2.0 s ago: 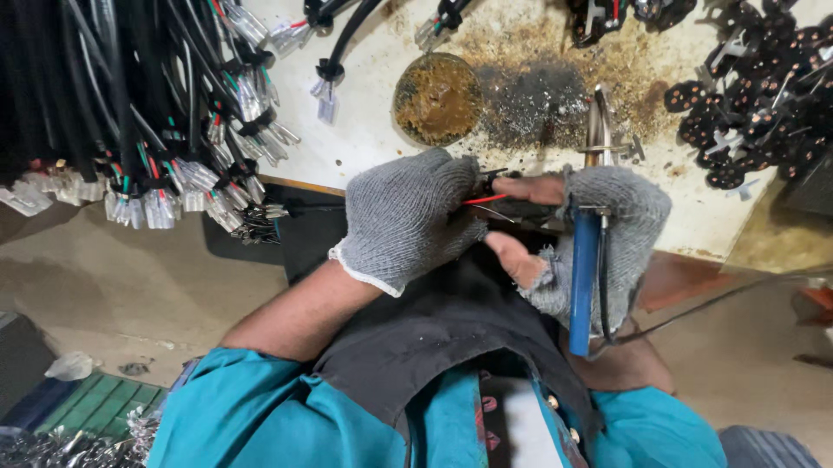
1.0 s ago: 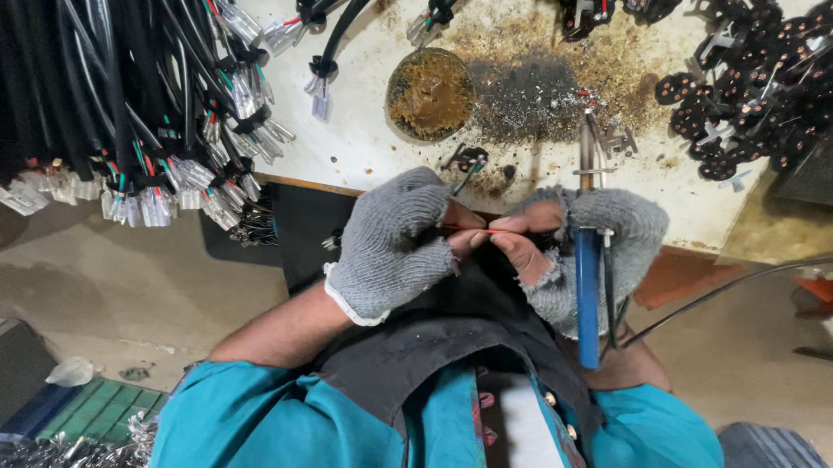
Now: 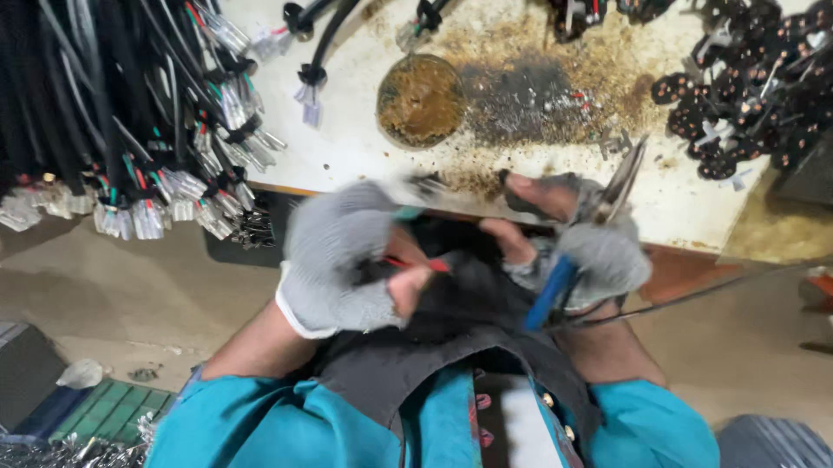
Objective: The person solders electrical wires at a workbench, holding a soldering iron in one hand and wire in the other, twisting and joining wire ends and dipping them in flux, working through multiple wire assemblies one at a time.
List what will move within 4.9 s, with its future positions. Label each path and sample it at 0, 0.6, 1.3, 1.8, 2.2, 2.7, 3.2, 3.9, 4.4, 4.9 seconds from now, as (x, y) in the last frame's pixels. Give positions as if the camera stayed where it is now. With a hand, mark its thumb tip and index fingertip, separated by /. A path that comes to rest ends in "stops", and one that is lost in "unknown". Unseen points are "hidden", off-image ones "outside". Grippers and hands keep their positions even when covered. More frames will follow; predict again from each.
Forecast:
blue-handled soldering iron: (586, 237) (534, 221) (544, 245) (523, 271) (512, 274) (512, 274) (523, 279) (521, 277) (766, 170) (804, 74)
black cable with red and green wires and disc: (371, 241) (388, 213) (382, 218) (377, 214) stops
left hand: (439, 277)/(421, 259) (453, 221)/(439, 196) (454, 212)/(443, 199) (457, 205)/(442, 197) (458, 204)/(446, 194) (452, 208)/(449, 188) (454, 223)/(445, 198) (459, 205)/(447, 191) (460, 198)/(444, 196) (459, 204)/(441, 201)
right hand: (499, 217)/(521, 192) (487, 201)/(494, 194) (497, 240)/(505, 208) (487, 266)/(493, 252) (484, 249)/(503, 274) (484, 246)/(491, 260) (492, 262)/(503, 247) (497, 273)/(502, 249) (677, 161)/(740, 133) (696, 93)/(727, 58)

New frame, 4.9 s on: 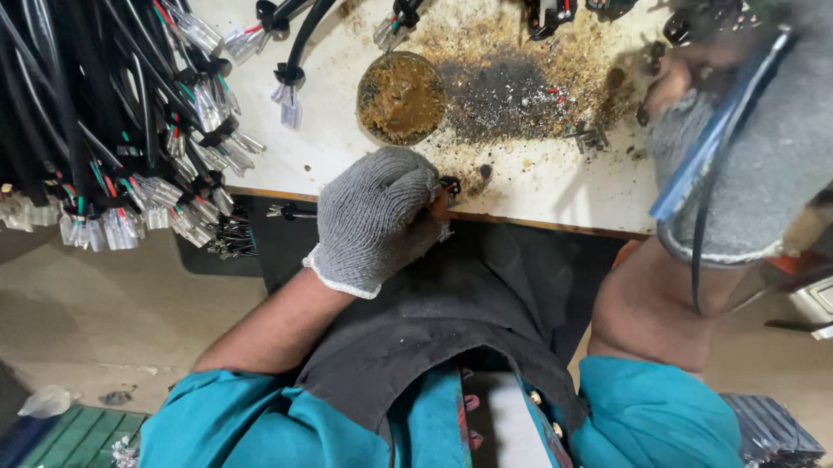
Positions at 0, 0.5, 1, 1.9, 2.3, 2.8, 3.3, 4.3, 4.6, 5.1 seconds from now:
blue-handled soldering iron: (761, 65) (664, 68) (617, 201) (555, 224) (594, 214) (518, 227) (498, 251) (594, 249) (576, 257) (559, 257)
black cable with red and green wires and disc: (364, 208) (363, 209) (365, 206) (387, 218) hidden hidden hidden hidden hidden hidden
black cable with red and green wires: hidden hidden hidden hidden hidden hidden (131, 56) (402, 263) (398, 275) (389, 250)
black disc with copper contacts: (653, 58) (586, 61) (500, 179) (500, 179) (513, 197) (469, 209) (467, 199) (464, 184) stops
left hand: (443, 200)/(426, 198) (442, 198)/(428, 196) (441, 208)/(427, 195) (366, 265)/(362, 217) (394, 210)/(379, 179) (418, 288)/(419, 275) (188, 64)/(96, 56) (367, 315)/(386, 254) (374, 319)/(396, 269) (438, 282)/(441, 270)
right hand: (664, 85)/(691, 51) (605, 92)/(664, 37) (555, 178)/(611, 170) (460, 230)/(489, 205) (520, 190)/(534, 167) (488, 206)/(479, 201) (461, 242)/(446, 225) (516, 263)/(515, 248) (487, 258)/(469, 254) (482, 264)/(485, 255)

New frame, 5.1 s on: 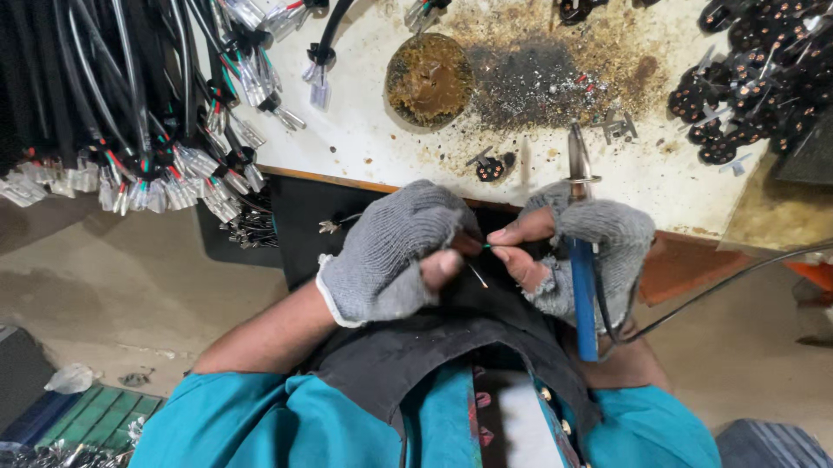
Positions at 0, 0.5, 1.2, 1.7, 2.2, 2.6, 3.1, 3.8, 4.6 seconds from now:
blue-handled soldering iron: (582, 242) (588, 278) (580, 234) (573, 196) (576, 209) (551, 257) (541, 256) (524, 260) (521, 265)
black cable with red and green wires: (410, 227) (413, 232) (406, 230) (322, 129) (383, 197) (400, 191) (395, 189) stops
left hand: (457, 261)/(461, 248) (471, 251)/(475, 237) (464, 237)/(455, 231) (383, 113)/(362, 119) (462, 207)/(451, 192) (471, 203)/(457, 173) (470, 210)/(457, 171) (470, 208)/(460, 163) (472, 207)/(462, 164)
right hand: (501, 247)/(505, 237) (500, 254)/(501, 243) (487, 236)/(496, 229) (505, 172)/(527, 175) (505, 239)/(531, 188) (508, 269)/(527, 234) (506, 247)/(515, 228) (501, 248)/(512, 245) (497, 251)/(506, 247)

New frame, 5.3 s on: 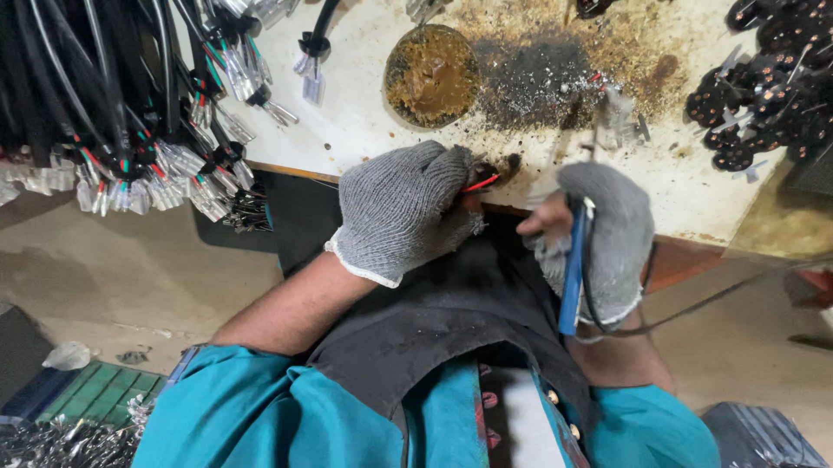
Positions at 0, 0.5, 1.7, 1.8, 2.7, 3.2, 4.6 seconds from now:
blue-handled soldering iron: (583, 214) (556, 223) (597, 227) (598, 232) (630, 207) (588, 235) (569, 245)
black cable with red and green wires: (393, 192) (393, 192) (403, 214) (403, 214) (296, 117) (378, 230) (395, 209)
black disc with copper contacts: (483, 173) (482, 174) (484, 174) (485, 180) (345, 40) (452, 195) (480, 174)
left hand: (474, 214)/(463, 169) (474, 207)/(463, 178) (472, 239)/(457, 209) (468, 230)/(460, 213) (374, 108)/(347, 114) (444, 268)/(427, 246) (469, 193)/(455, 183)
right hand: (589, 198)/(569, 164) (515, 183)/(510, 180) (504, 221)/(521, 220) (500, 221)/(507, 220) (544, 184)/(626, 197) (501, 222)/(525, 192) (530, 277)/(544, 209)

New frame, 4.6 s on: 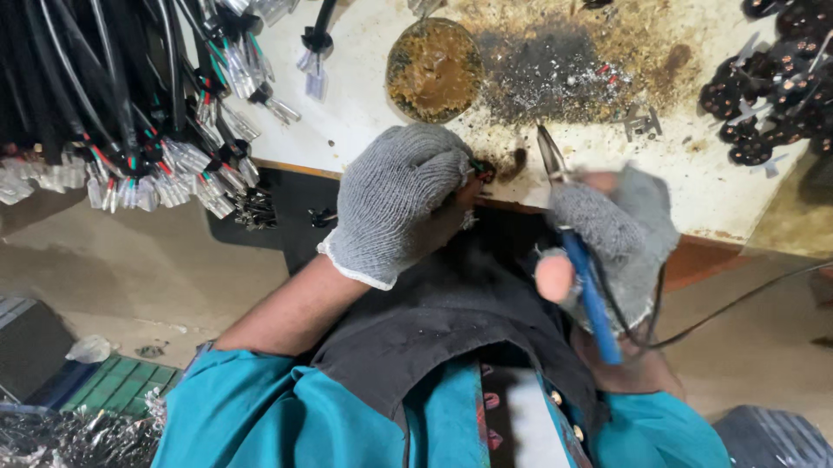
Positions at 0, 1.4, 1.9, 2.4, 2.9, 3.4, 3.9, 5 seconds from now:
blue-handled soldering iron: (573, 242) (539, 265) (529, 264) (527, 265) (657, 209) (755, 76) (776, 89) (560, 236)
black disc with copper contacts: hidden hidden hidden hidden hidden (678, 42) (653, 72) (542, 158)
left hand: (472, 189)/(457, 179) (470, 198)/(466, 167) (468, 187)/(462, 168) (469, 193)/(463, 171) (470, 187)/(460, 178) (464, 213)/(463, 173) (475, 189)/(462, 179) (474, 192)/(467, 171)
right hand: (532, 275)/(548, 206) (509, 257)/(519, 240) (502, 263)/(515, 259) (507, 248)/(520, 271) (564, 198)/(589, 189) (676, 63)/(758, 6) (651, 69)/(745, 42) (532, 221)/(561, 193)

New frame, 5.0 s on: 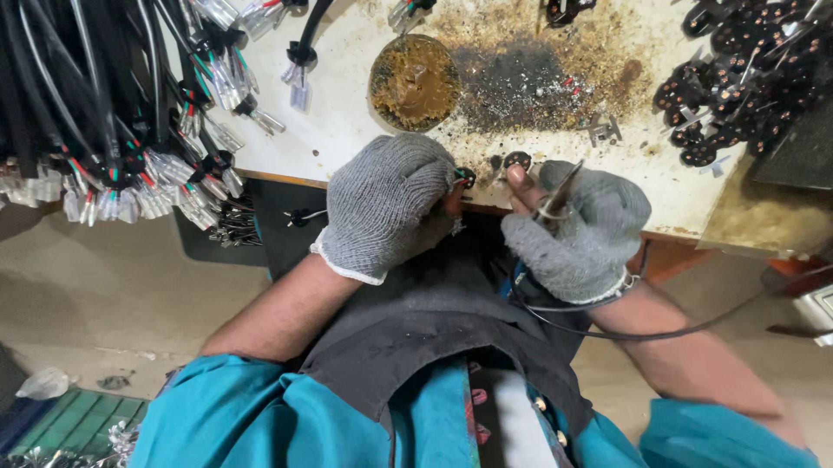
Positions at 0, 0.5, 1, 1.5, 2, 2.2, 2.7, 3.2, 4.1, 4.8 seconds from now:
blue-handled soldering iron: (538, 234) (598, 226) (766, 71) (659, 156) (548, 196) (551, 206) (541, 231) (583, 234) (700, 150) (538, 192)
black cable with red and green wires: (377, 205) (378, 200) (395, 204) (382, 199) (380, 201) (379, 200) (378, 201) (424, 218) hidden hidden
black disc with copper contacts: (463, 178) (465, 177) (476, 180) (469, 177) (466, 178) (465, 177) (467, 176) (520, 214) hidden hidden
black disc with copper contacts: (517, 162) (524, 188) (553, 133) (587, 69) stops
black disc with copper contacts: hidden hidden hidden (567, 136) (504, 157) (501, 164) stops
left hand: (456, 195)/(449, 175) (456, 191)/(448, 175) (468, 193)/(458, 188) (464, 189)/(449, 186) (457, 198)/(453, 178) (454, 201)/(449, 177) (450, 197)/(445, 181) (425, 250)/(432, 211) (477, 218)/(491, 190) (462, 284)/(478, 272)
right hand: (511, 221)/(536, 194) (560, 204)/(549, 173) (655, 68)/(774, 1) (593, 138)/(666, 112) (515, 176)/(505, 171) (512, 168)/(518, 173) (505, 189)/(508, 197) (503, 220)/(520, 180) (649, 96)/(687, 73) (510, 174)/(513, 163)

